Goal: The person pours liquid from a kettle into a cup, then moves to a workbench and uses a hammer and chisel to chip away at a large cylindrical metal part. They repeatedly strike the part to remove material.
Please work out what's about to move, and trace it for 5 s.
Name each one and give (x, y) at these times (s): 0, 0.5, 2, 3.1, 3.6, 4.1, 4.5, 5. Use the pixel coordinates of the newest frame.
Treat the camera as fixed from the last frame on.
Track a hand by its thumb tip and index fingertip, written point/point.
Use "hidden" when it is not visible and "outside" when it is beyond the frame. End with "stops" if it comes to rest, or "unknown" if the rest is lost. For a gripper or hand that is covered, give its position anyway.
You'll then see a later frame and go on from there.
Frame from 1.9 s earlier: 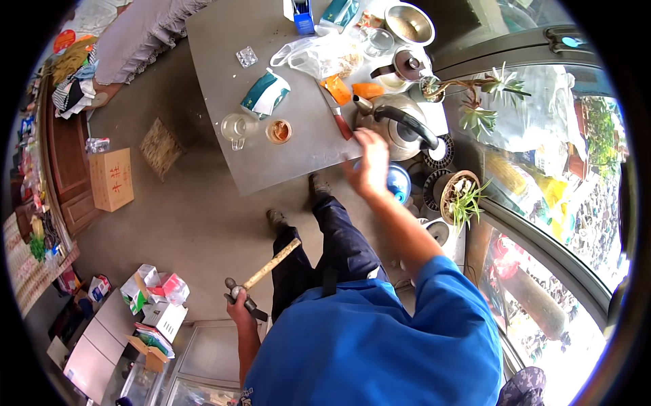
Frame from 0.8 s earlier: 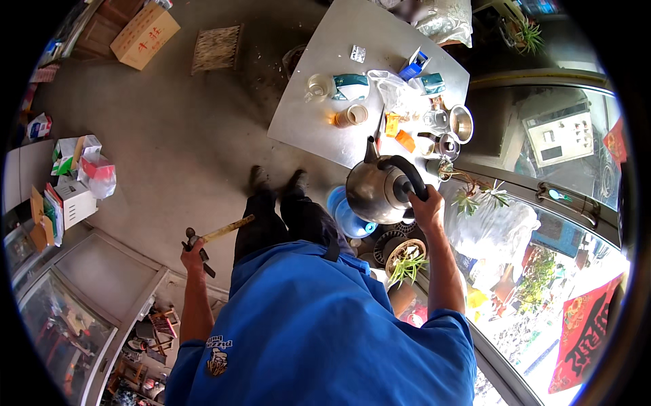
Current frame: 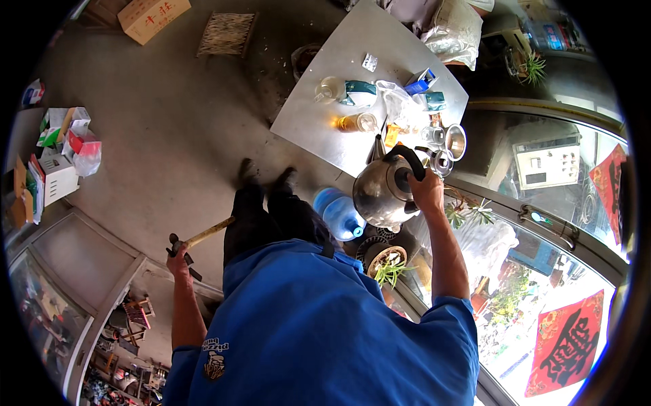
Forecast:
steel kettle with black handle: (388, 192) (389, 201) (381, 188) (394, 184) (393, 179) hidden hidden hidden
wooden-handled ball-peen hammer: (199, 236) (200, 226) (198, 231) (195, 235) (208, 242) (163, 258) (151, 280) (135, 303)
flat steel chisel blade: (189, 269) (187, 258) (185, 264) (180, 270) (198, 274) (157, 282) (168, 319) (229, 308)
left hand: (183, 244)/(179, 245) (184, 232)/(180, 232) (182, 239)/(176, 238) (179, 244)/(173, 241) (197, 254)/(193, 254) (161, 280)/(160, 273) (162, 316)/(169, 310) (219, 309)/(225, 306)
right hand: (408, 176)/(420, 179) (411, 183)/(422, 184) (398, 173)/(407, 176) (410, 199)/(410, 201) (416, 174)/(433, 172) (183, 251)/(167, 242) (153, 282)/(150, 276) (138, 303)/(132, 297)

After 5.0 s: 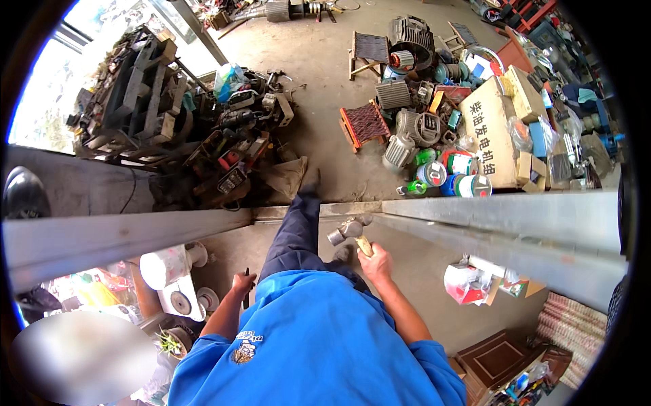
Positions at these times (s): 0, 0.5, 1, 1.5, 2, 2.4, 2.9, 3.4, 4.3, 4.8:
wooden-handled ball-peen hammer: (362, 243) (360, 176) (352, 122) (350, 97) (370, 55) (363, 42) (346, 20) outside (303, 29) (295, 36)
flat steel chisel blade: (247, 287) (239, 158) (237, 204) (249, 164) (266, 83) (267, 88) (270, 57) (268, 27) (277, 2) (263, 10)
red woven folding stool: (365, 125) (365, 125) (365, 125) (365, 125) (365, 125) (365, 125) (365, 125) (365, 125) (365, 125) (337, 115)
left hand: (255, 273)/(253, 281) (250, 154)/(247, 165) (246, 182)/(243, 189) (255, 149)/(253, 156) (275, 80)/(274, 87) (274, 83)/(275, 89) (276, 52)/(272, 64) (273, 24)/(270, 30) (276, 1)/(274, 4) outside
right hand: (357, 251)/(367, 254) (357, 189)/(370, 194) (350, 135)/(363, 139) (351, 109)/(362, 110) (369, 66)/(380, 69) (365, 52)/(374, 54) (351, 30)/(358, 29) outside/(341, 0) (306, 34)/(306, 36) (294, 58)/(298, 64)

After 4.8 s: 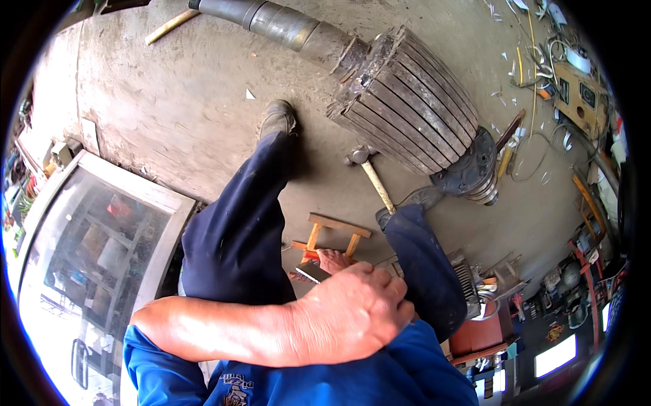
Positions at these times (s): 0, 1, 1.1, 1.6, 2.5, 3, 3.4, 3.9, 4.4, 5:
wooden-handled ball-peen hammer: (374, 181) (374, 181) (374, 181) (374, 181) (374, 181) (374, 181) (374, 181) (375, 180) (385, 204) (398, 241)
flat steel chisel blade: (317, 274) (439, 218) (449, 220) (447, 270) (271, 109) (299, 111) (313, 122) (358, 154) (382, 139) hidden
red woven folding stool: (332, 247) hidden hidden (350, 220) (331, 220) stops
left hand: (383, 325)/(380, 311) (427, 239)/(435, 221) (434, 231)/(442, 209) (448, 284)/(448, 272) (281, 60)/(287, 68) (321, 58)/(319, 67) (333, 76)/(331, 85) (374, 161)/(361, 157) (402, 225)/(406, 211) (421, 205)/(417, 188)
right hand: (316, 264)/(320, 251) (306, 188)/(304, 185) (304, 188)/(302, 181) (318, 177)/(327, 164) (349, 146)/(355, 143) (417, 149)/(421, 157) (392, 153)/(406, 152) (362, 168)/(366, 158) (378, 188)/(381, 175) (385, 203)/(392, 185)

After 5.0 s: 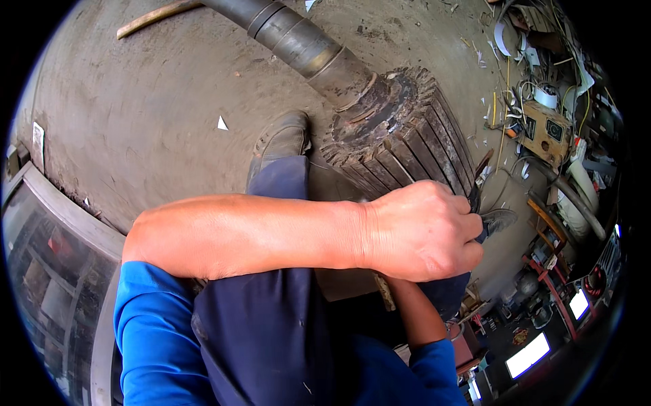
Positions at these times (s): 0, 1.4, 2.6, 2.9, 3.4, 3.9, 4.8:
wooden-handled ball-peen hammer: (384, 290) (402, 307) (387, 292) (380, 288) (392, 295) (529, 331) (535, 358)
flat steel chisel blade: hidden (407, 175) (417, 214) (426, 151) (432, 154) (433, 139) hidden
left hand: (446, 262)/(445, 246) (419, 259)/(423, 253) (394, 210)/(399, 195) (424, 175)/(436, 149) (424, 175)/(430, 159) (436, 167)/(406, 143) (427, 169)/(430, 152)
right hand: (363, 251)/(368, 232) (386, 307)/(393, 296) (373, 301)/(381, 290) (367, 298)/(375, 289) (377, 300)/(384, 288) (482, 284)/(507, 251) (479, 286)/(505, 247)

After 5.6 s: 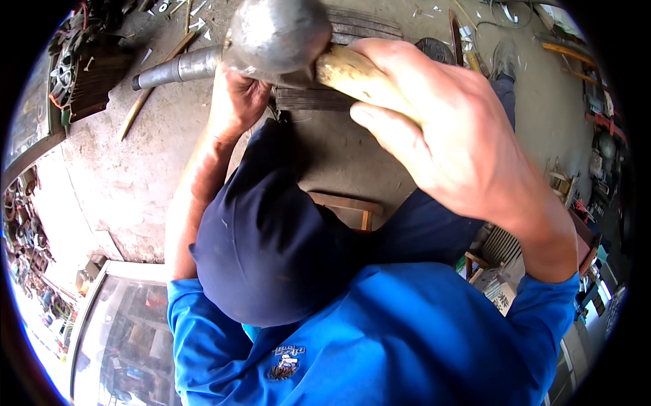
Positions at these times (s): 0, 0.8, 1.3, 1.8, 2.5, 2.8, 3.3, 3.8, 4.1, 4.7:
wooden-handled ball-peen hammer: (356, 76) (412, 69) (446, 93) (450, 94) (374, 71) (387, 81) (366, 77) (356, 101) (429, 83) (432, 88)
flat steel chisel blade: hidden (284, 83) (275, 54) (293, 42) hidden hidden hidden hidden (282, 73) (271, 56)
left hand: (285, 63)/(284, 59) (284, 85)/(285, 69) (274, 60)/(277, 44) (300, 58)/(292, 52) (298, 53)/(296, 48) (303, 61)/(299, 51) (301, 66)/(299, 59) (288, 82)/(290, 66) (289, 77)/(289, 64) (282, 67)/(282, 54)
right hand: (370, 109)/(359, 56) (402, 98)/(401, 57) (440, 115)/(442, 77) (441, 116)/(447, 68) (410, 99)/(393, 50) (393, 105)/(398, 33) (374, 107)/(367, 49) (376, 134)/(368, 87) (416, 102)/(418, 60) (422, 107)/(423, 61)

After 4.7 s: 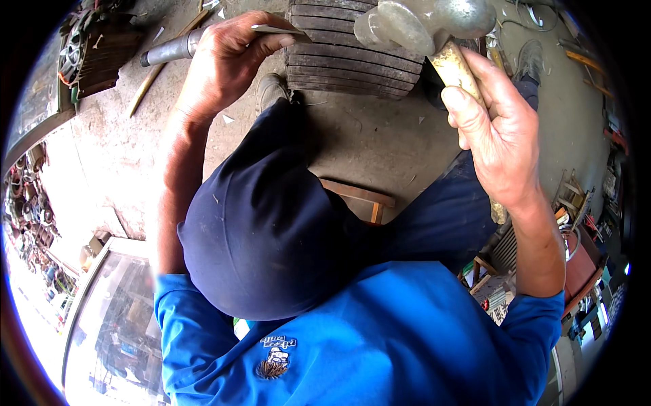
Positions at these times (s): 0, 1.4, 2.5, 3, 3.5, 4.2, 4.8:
wooden-handled ball-peen hammer: (456, 73) (492, 67) (489, 92) (425, 153) (401, 160) stops
flat steel chisel blade: (281, 31) (327, 18) (337, 24) (289, 85) (339, 23) (340, 27) (336, 18)
left hand: (291, 43)/(293, 30) (336, 30)/(332, 19) outside/(359, 4) (298, 86)/(298, 80) (343, 0)/outside (356, 10)/(359, 8) (342, 2)/outside
right hand: (443, 92)/(446, 44) (487, 75)/(482, 37) (484, 101)/(482, 67) (417, 164)/(417, 144) (394, 171)/(395, 148) stops

